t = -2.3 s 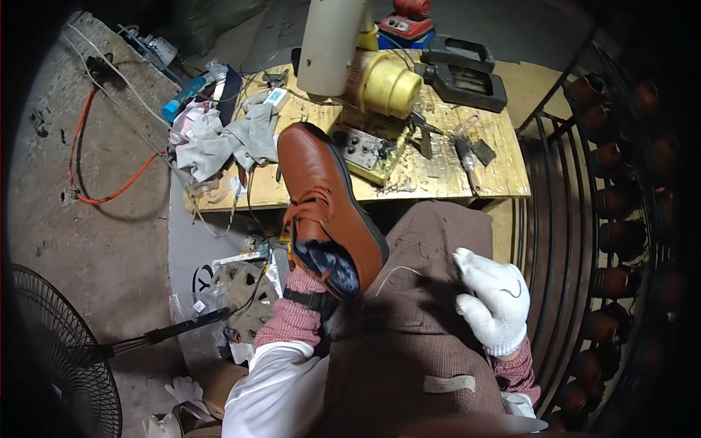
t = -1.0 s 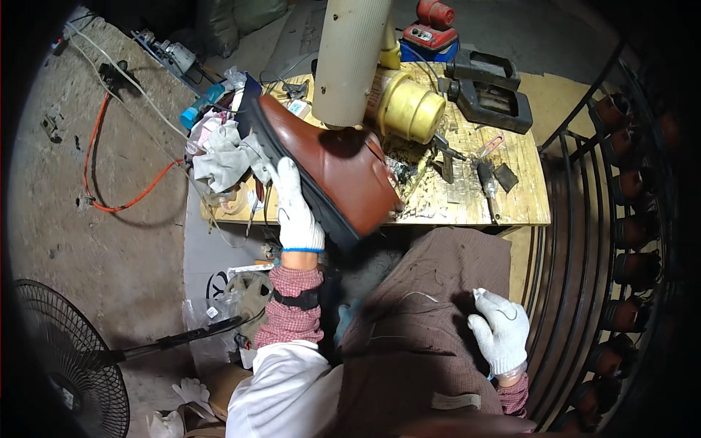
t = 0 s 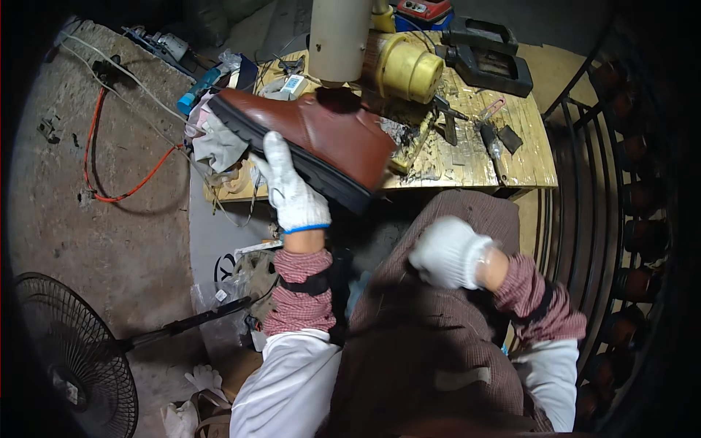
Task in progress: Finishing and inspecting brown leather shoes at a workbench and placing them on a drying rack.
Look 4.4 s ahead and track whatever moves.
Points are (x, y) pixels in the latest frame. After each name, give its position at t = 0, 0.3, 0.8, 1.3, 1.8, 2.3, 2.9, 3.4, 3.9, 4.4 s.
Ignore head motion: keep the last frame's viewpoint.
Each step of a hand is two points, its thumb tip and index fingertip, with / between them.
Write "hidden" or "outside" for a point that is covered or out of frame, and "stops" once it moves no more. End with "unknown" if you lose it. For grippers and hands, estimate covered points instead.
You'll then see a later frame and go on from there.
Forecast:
brown leather shoe: (309, 145) (290, 124) (291, 121) (297, 167) (334, 212) (459, 145) hidden hidden hidden hidden
brown leather shoe: hidden hidden hidden hidden hidden hidden hidden hidden (396, 215) (342, 143)
left hand: (268, 137)/(256, 143) (244, 123)/(250, 127) (241, 126)/(249, 118) (301, 159)/(311, 135) (321, 209)/(332, 191) (451, 156)/(480, 149) (605, 232)/(612, 188) (476, 234)/(500, 204) (358, 203)/(403, 197) (313, 156)/(342, 146)
right hand: (429, 269)/(435, 264) (485, 268)/(485, 258) (482, 266)/(484, 254) (480, 278)/(482, 264) (477, 277)/(480, 260) (486, 321)/(492, 305) unknown

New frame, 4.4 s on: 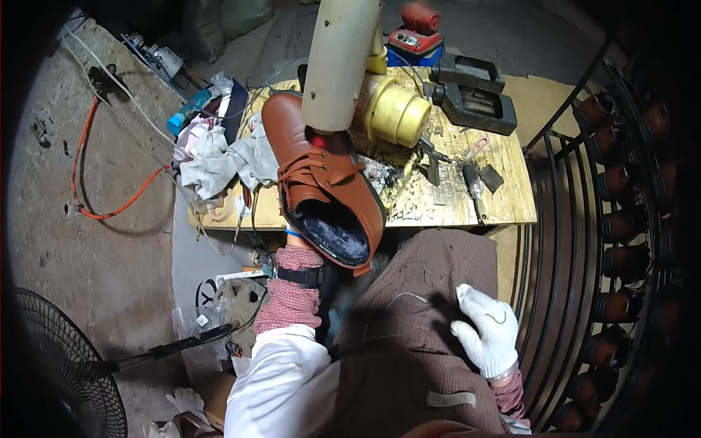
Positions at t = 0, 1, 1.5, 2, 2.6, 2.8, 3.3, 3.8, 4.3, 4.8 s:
brown leather shoe: (323, 181) (297, 174) (284, 137) (289, 198) hidden hidden hidden hidden hidden hidden
brown leather shoe: hidden hidden hidden hidden hidden hidden hidden (415, 252) (321, 194) (336, 212)
left hand: (294, 190)/(322, 180) (280, 180)/(248, 176) (266, 131)/(241, 147) (270, 208)/(238, 203) (487, 255)/(516, 193) (538, 289)/(550, 226) (462, 218)/(479, 197) (355, 227)/(405, 222) (280, 226)/(328, 202) (274, 214)/(314, 194)
right hand: (451, 328)/(460, 298) (461, 313)/(467, 291) (439, 295)/(441, 265) (400, 288)/(399, 283) unknown

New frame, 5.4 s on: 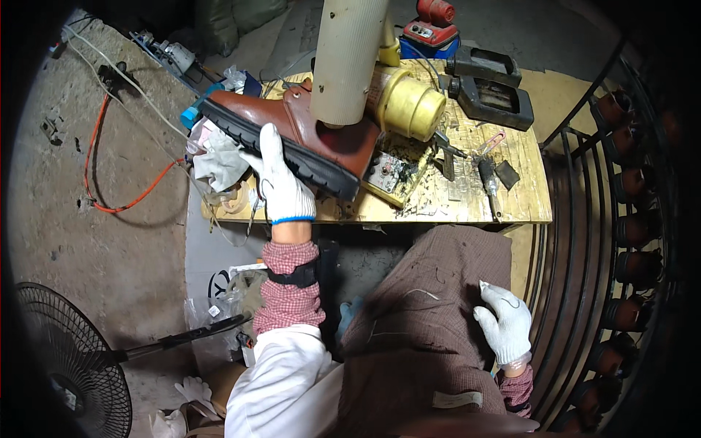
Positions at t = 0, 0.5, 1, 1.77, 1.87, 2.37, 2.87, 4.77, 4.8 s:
brown leather shoe: (298, 134) (306, 154) (298, 180) hidden hidden hidden hidden hidden hidden
brown leather shoe: hidden hidden hidden hidden hidden hidden (427, 248) (300, 128) (301, 129)
left hand: (265, 135)/(252, 134) (263, 142)/(267, 143) (253, 183)/(264, 171) (429, 227)/(458, 212) (445, 229)/(467, 217) (430, 223)/(447, 208) (373, 235)/(412, 222) (280, 120)/(240, 136) (281, 120)/(244, 135)
right hand: (475, 312)/(484, 291) (422, 251)/(419, 219) (441, 314)/(438, 309) unknown

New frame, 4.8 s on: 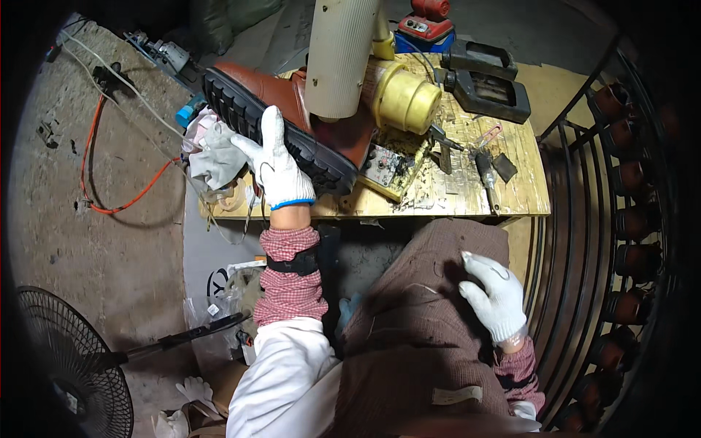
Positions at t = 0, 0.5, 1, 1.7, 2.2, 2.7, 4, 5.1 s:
brown leather shoe: (294, 123) (322, 162) (301, 200) hidden hidden hidden hidden hidden
brown leather shoe: hidden hidden hidden hidden hidden (491, 234) (333, 204) (311, 156)
left hand: (273, 114)/(237, 131) (315, 184)/(270, 160) (248, 202)/(276, 177) (500, 251)/(512, 211) (452, 186)/(461, 197) (437, 232)/(462, 208) (293, 210)/(323, 183) (286, 165)/(276, 145)
right hand: (461, 287)/(468, 262) (391, 252)/(389, 239) (438, 295)/(446, 255) unknown

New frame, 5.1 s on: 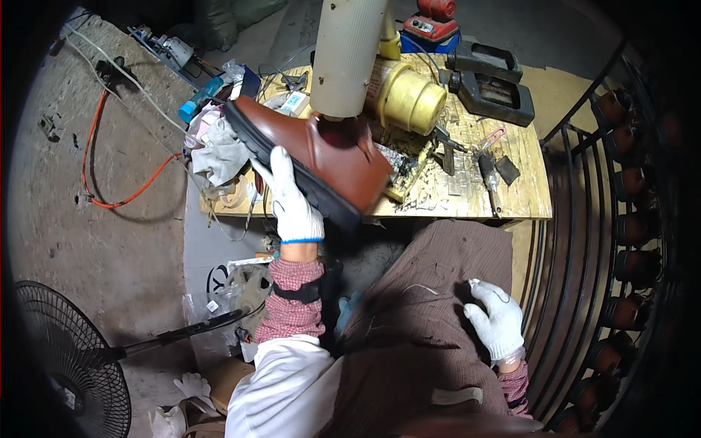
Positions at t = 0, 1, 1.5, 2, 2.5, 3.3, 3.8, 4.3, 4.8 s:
brown leather shoe: (315, 157) (307, 157) (322, 183) hidden hidden hidden hidden hidden hidden
brown leather shoe: hidden hidden hidden hidden hidden (466, 272) (337, 181) (345, 206) (333, 171)
left hand: (291, 165)/(281, 145) (277, 148)/(255, 157) (275, 182)/(293, 170) (440, 249)/(474, 212) (434, 200)/(446, 210) (341, 248)/(384, 240) (287, 162)/(326, 131) (290, 211)/(334, 186) (295, 168)/(291, 159)
right hand: (465, 308)/(473, 289) (437, 284)/(439, 281) (445, 298)/(459, 251) unknown

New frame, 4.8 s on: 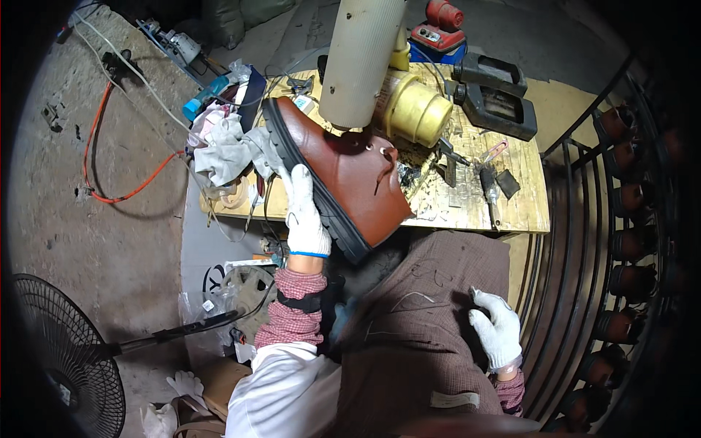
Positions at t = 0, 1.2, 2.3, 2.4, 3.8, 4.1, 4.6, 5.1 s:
brown leather shoe: (340, 177) (306, 158) hidden hidden hidden hidden hidden hidden
brown leather shoe: hidden hidden hidden hidden (376, 255) (347, 191) (351, 213) (342, 180)
left hand: (300, 171)/(295, 161) (259, 147)/(262, 150) (510, 263)/(518, 224) (513, 259)/(518, 226) (339, 240)/(369, 236) (319, 173)/(355, 163) (285, 219)/(331, 191) (297, 166)/(317, 155)
right hand: (472, 316)/(477, 297) (449, 317)/(452, 307) unknown

